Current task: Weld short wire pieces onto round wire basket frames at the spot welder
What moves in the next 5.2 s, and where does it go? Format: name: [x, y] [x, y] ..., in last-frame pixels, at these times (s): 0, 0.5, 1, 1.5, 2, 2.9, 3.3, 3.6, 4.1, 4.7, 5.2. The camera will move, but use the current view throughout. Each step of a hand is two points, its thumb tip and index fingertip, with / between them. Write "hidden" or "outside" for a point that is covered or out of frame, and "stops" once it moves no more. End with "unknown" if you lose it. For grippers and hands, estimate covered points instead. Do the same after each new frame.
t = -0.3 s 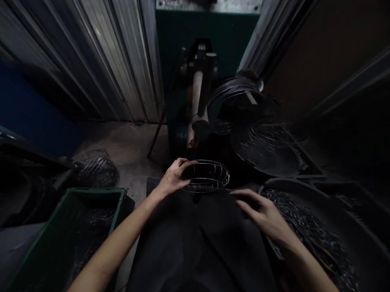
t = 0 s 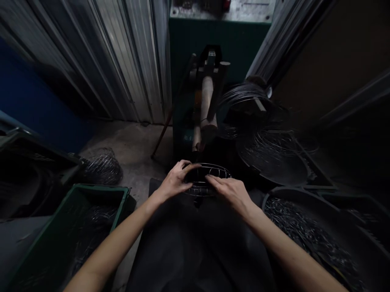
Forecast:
round wire basket frame: [206, 179] [205, 174] [203, 175] [203, 170] [201, 167] [202, 163] [200, 162] [198, 164] [199, 167] [207, 185] [208, 183]
left hand: [190, 181]/[200, 165] [189, 179]/[198, 163] [189, 179]/[198, 163] [189, 174]/[197, 159] [188, 172]/[195, 156] [188, 168]/[195, 152] [186, 165]/[194, 151] [183, 167]/[181, 147] [181, 174]/[179, 156] [192, 184]/[197, 169] [192, 185]/[203, 171]
right hand: [214, 185]/[205, 177] [209, 181]/[202, 176] [210, 178]/[204, 177] [208, 174]/[202, 172] [206, 171]/[199, 169] [207, 166]/[200, 163] [204, 164]/[199, 162] [227, 177]/[221, 168] [272, 249]/[276, 252] [251, 220]/[249, 217] [208, 185]/[202, 178]

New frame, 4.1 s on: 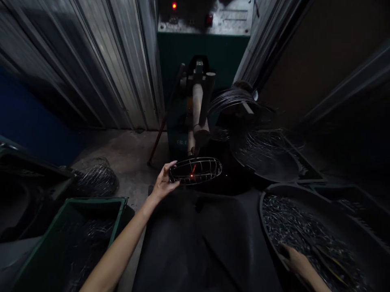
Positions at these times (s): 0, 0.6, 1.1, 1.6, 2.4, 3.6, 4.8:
round wire basket frame: [196, 171] [205, 188] [206, 187] [201, 179] [198, 166] [201, 180] [199, 180]
left hand: [179, 180]/[175, 162] [190, 189]/[194, 174] [191, 190]/[200, 175] [188, 182]/[193, 166] [183, 171]/[189, 155] [184, 185]/[182, 164] [186, 184]/[183, 161]
right hand: [274, 247]/[278, 250] [251, 219]/[248, 217] [206, 189]/[199, 182] [205, 180]/[195, 177] [200, 169]/[191, 167] [306, 230]/[301, 224] [209, 181]/[195, 177]

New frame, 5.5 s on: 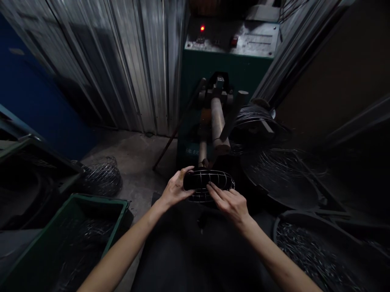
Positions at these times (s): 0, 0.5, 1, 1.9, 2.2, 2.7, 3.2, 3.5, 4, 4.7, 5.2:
round wire basket frame: [209, 186] [208, 179] [207, 179] [208, 195] [213, 198] [215, 201] [213, 200] [214, 200] [212, 195] [214, 184] [212, 185]
left hand: [193, 190]/[193, 167] [194, 183]/[194, 161] [188, 183]/[183, 163] [192, 195]/[191, 179] [198, 197]/[201, 182] [202, 202]/[209, 187] [201, 202]/[207, 187] [202, 202]/[207, 188] [200, 197]/[205, 182] [199, 187]/[203, 173] [199, 187]/[202, 173]
right hand: [219, 191]/[207, 186] [216, 183]/[206, 179] [276, 228]/[275, 221] unknown

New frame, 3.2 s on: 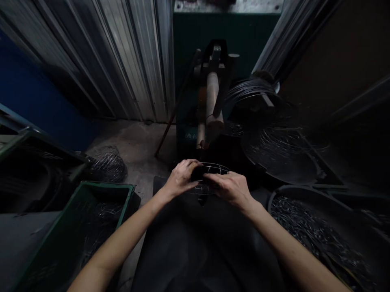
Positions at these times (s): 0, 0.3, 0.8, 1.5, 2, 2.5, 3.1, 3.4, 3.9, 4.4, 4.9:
round wire basket frame: [209, 178] [209, 178] [208, 173] [209, 163] [207, 165] [206, 159] [206, 165] [208, 171] [215, 176] [207, 172] [206, 164]
left hand: [198, 180]/[203, 167] [198, 180]/[203, 167] [197, 176]/[201, 161] [196, 167]/[199, 154] [196, 167]/[198, 154] [194, 162]/[198, 149] [191, 168]/[187, 147] [191, 174]/[188, 152] [201, 178]/[208, 164] [197, 173]/[202, 158] [196, 166]/[199, 152]
right hand: [210, 180]/[204, 176] [209, 182]/[206, 174] [212, 175]/[204, 172] [210, 166]/[203, 163] [210, 166]/[202, 163] [207, 160]/[202, 159] [287, 246]/[285, 243] [302, 257]/[303, 259] [223, 190]/[219, 187] [214, 173]/[204, 171] [211, 166]/[203, 164]

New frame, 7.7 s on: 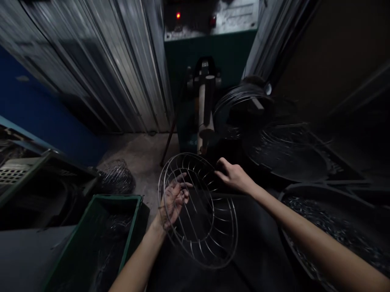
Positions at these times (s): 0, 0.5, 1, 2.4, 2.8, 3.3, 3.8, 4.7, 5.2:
round wire basket frame: [198, 209] [206, 166] [215, 159] [193, 170] [189, 172] [187, 166] [185, 162] stops
left hand: [179, 183]/[184, 177] [183, 153]/[192, 155] [185, 146]/[196, 147] [178, 153]/[189, 149] [176, 152]/[187, 148] [176, 150]/[186, 145] [172, 147]/[181, 142] [171, 147]/[179, 143] [169, 148]/[176, 146]
right hand: [215, 172]/[214, 168] [227, 159]/[220, 155] [230, 147]/[226, 145] [222, 147]/[217, 145] [219, 146]/[216, 143] [215, 141]/[214, 139] [210, 136]/[208, 134] [219, 134]/[218, 133] [213, 150]/[214, 151]

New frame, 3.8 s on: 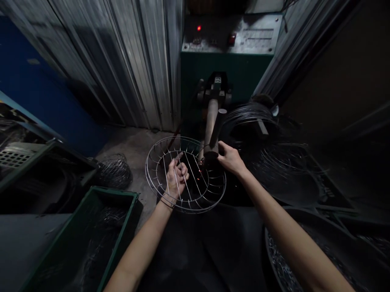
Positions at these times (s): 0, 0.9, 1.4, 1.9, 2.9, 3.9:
left hand: [176, 158]/[185, 155] [175, 158]/[183, 155] [173, 158]/[180, 156] [170, 158]/[176, 161] [174, 159]/[176, 166] [176, 161]/[178, 168]
right hand: [214, 153]/[212, 150] [223, 152]/[221, 150] [215, 167]/[215, 166] [214, 171]/[215, 170] [213, 165]/[214, 166] [215, 170]/[216, 170]

